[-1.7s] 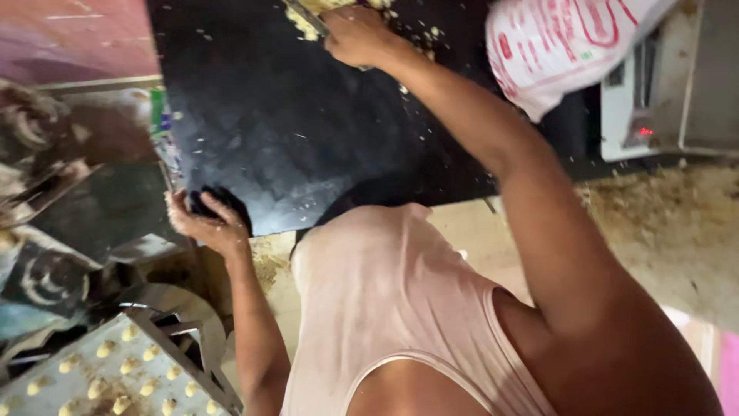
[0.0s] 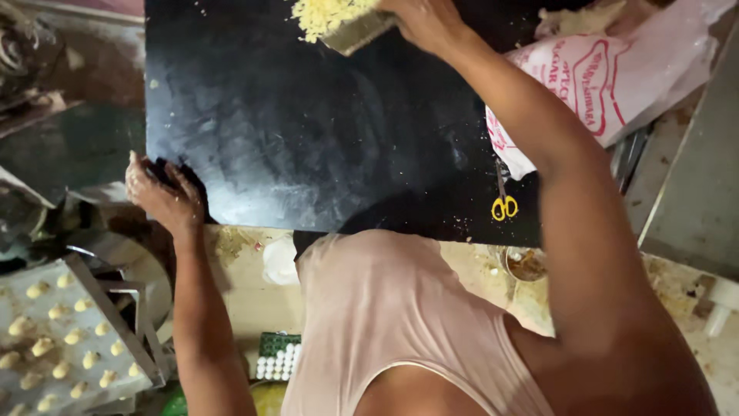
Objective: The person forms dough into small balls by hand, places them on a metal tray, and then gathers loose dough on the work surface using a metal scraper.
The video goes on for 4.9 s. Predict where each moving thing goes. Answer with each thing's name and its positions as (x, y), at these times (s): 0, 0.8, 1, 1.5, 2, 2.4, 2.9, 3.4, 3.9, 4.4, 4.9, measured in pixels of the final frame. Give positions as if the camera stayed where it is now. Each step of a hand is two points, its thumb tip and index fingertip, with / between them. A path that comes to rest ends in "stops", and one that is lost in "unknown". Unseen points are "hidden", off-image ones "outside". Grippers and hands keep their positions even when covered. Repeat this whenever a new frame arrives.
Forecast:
rectangular metal scraper: hidden (270, 81) (275, 88) (204, 6) (181, 15) (238, 15) stops
pile of crumbly yellow dough: hidden (297, 1) (297, 1) (297, 1) (303, 16) (314, 4) outside (378, 6) (349, 16) outside (347, 8)
left hand: (171, 163)/(136, 152) (253, 78)/(268, 91) (256, 64)/(264, 78) outside outside outside outside outside (354, 16)/outside (339, 42)/(352, 9) (320, 36)/(326, 10)

